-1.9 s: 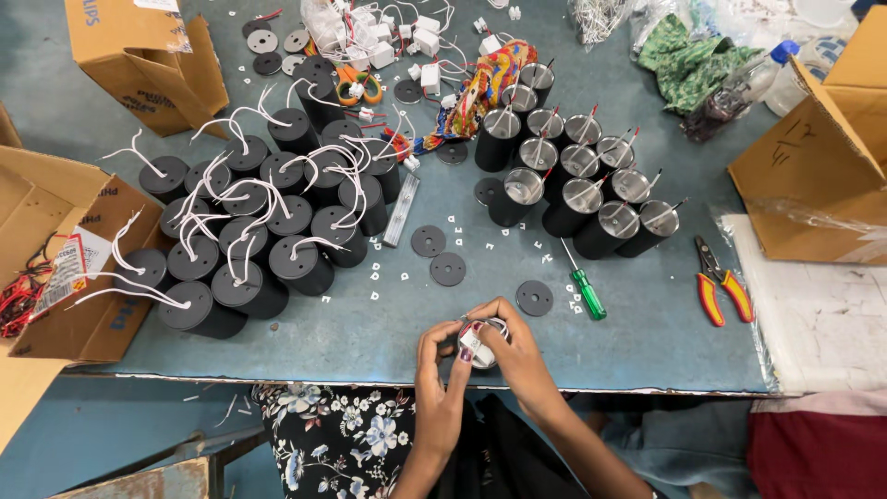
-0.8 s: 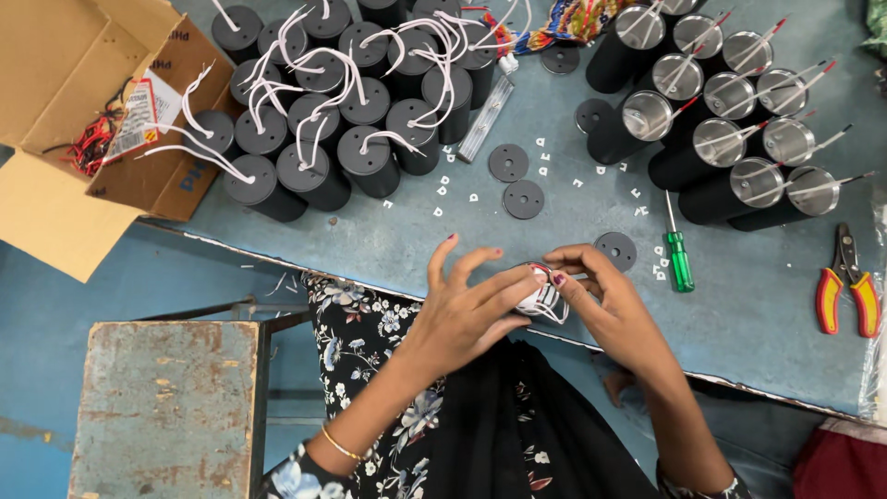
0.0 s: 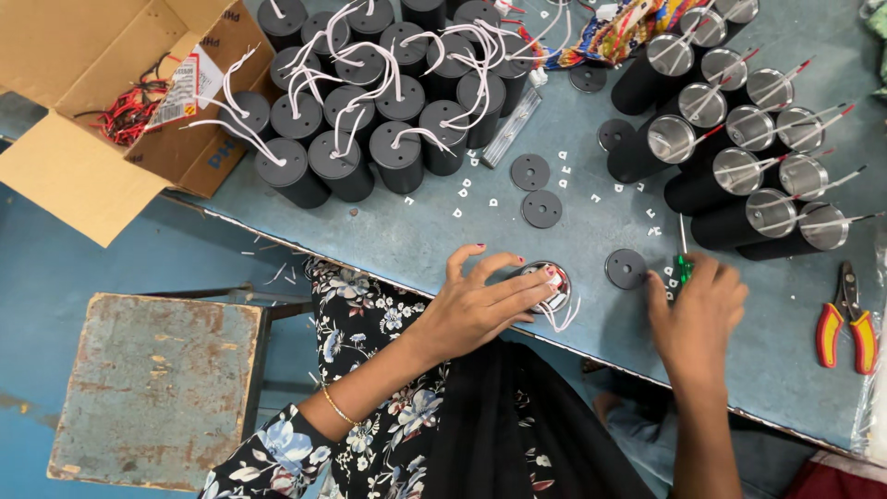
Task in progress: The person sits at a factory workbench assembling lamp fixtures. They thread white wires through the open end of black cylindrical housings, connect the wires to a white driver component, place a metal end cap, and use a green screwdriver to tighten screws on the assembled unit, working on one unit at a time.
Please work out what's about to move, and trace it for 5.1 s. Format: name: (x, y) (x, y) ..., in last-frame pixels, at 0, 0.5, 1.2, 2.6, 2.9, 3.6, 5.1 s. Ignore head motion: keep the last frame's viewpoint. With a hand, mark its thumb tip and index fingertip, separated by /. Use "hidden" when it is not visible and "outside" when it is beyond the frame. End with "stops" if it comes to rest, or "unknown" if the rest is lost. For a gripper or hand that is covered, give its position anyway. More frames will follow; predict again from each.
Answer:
green-handled screwdriver: (683, 265) (683, 284) (619, 285) (597, 280) (580, 272) (586, 277) (655, 284)
black cylindrical housing with white driver and wires: (541, 288) (544, 287) (547, 286) (541, 284) (541, 279) (546, 281) (556, 277)
left hand: (529, 319)/(551, 286) (532, 318)/(553, 283) (533, 318)/(554, 285) (548, 287)/(546, 263) (555, 277)/(557, 250) (555, 265)/(567, 253) (563, 267)/(578, 250)
right hand: (652, 278)/(689, 256) (694, 305)/(692, 277) (650, 333)/(619, 304) (644, 300)/(596, 276) (620, 289)/(567, 268) (613, 286)/(582, 272) (663, 254)/(650, 270)

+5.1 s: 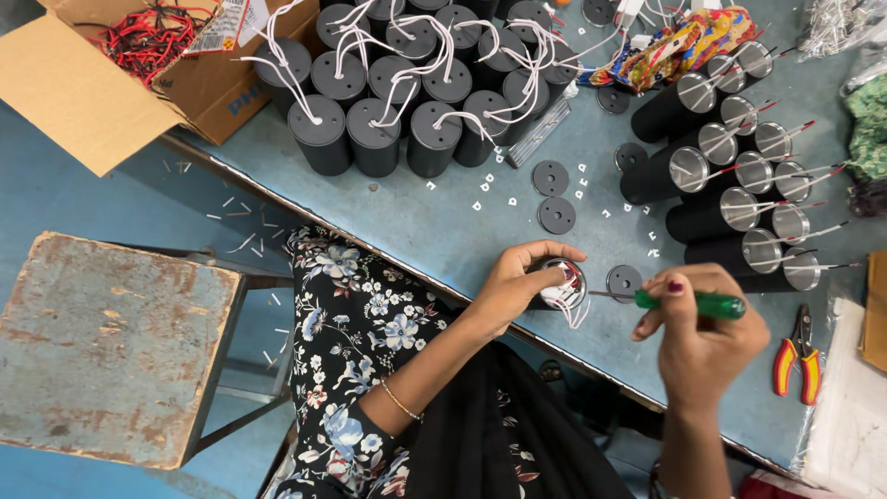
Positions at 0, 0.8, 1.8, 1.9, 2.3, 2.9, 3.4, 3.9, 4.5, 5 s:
green-handled screwdriver: (663, 301) (635, 306) (642, 319) (644, 320) (636, 329) (646, 309) (600, 352) (632, 301) (661, 299) (650, 278)
right hand: (675, 274)/(658, 287) (622, 277)/(625, 289) (631, 310)/(634, 293) (633, 311)/(635, 296) (617, 320)/(624, 305) (622, 301)/(627, 288) (581, 341)/(584, 319) (611, 295)/(610, 279) (654, 291)/(650, 278) (650, 253)/(641, 259)

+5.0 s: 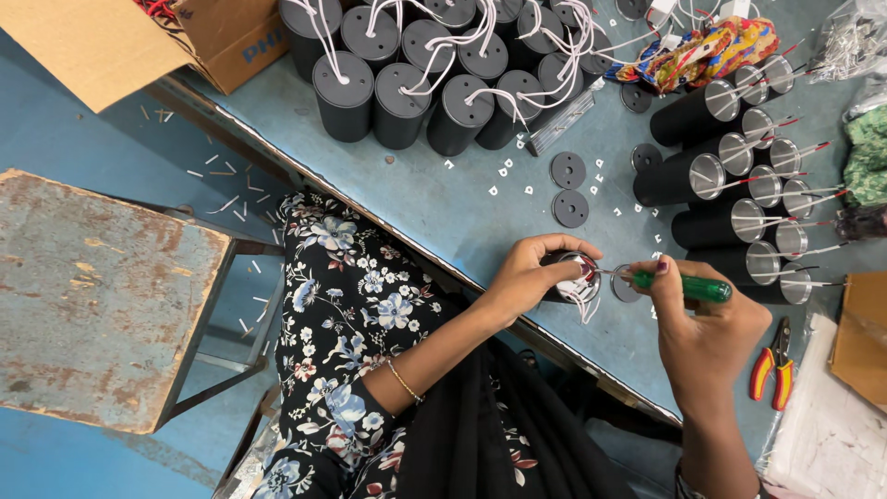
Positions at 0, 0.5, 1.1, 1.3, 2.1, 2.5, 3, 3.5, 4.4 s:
green-handled screwdriver: (657, 283) (654, 282) (666, 294) (656, 286) (654, 284) (644, 294) (713, 293) (670, 317) (675, 326)
left hand: (581, 270)/(597, 258) (581, 271)/(598, 259) (581, 272)/(599, 259) (582, 273)/(600, 260) (583, 273)/(600, 260) (582, 272)/(599, 259) (546, 256)/(556, 237) (563, 267)/(573, 250) (574, 255)/(573, 241)
right hand: (660, 259)/(649, 264) (657, 256)/(647, 263) (658, 273)/(655, 273) (655, 265)/(651, 266) (656, 261)/(650, 266) (631, 274)/(629, 274) (697, 279)/(696, 269) (653, 315)/(660, 304) (584, 267)/(593, 261)

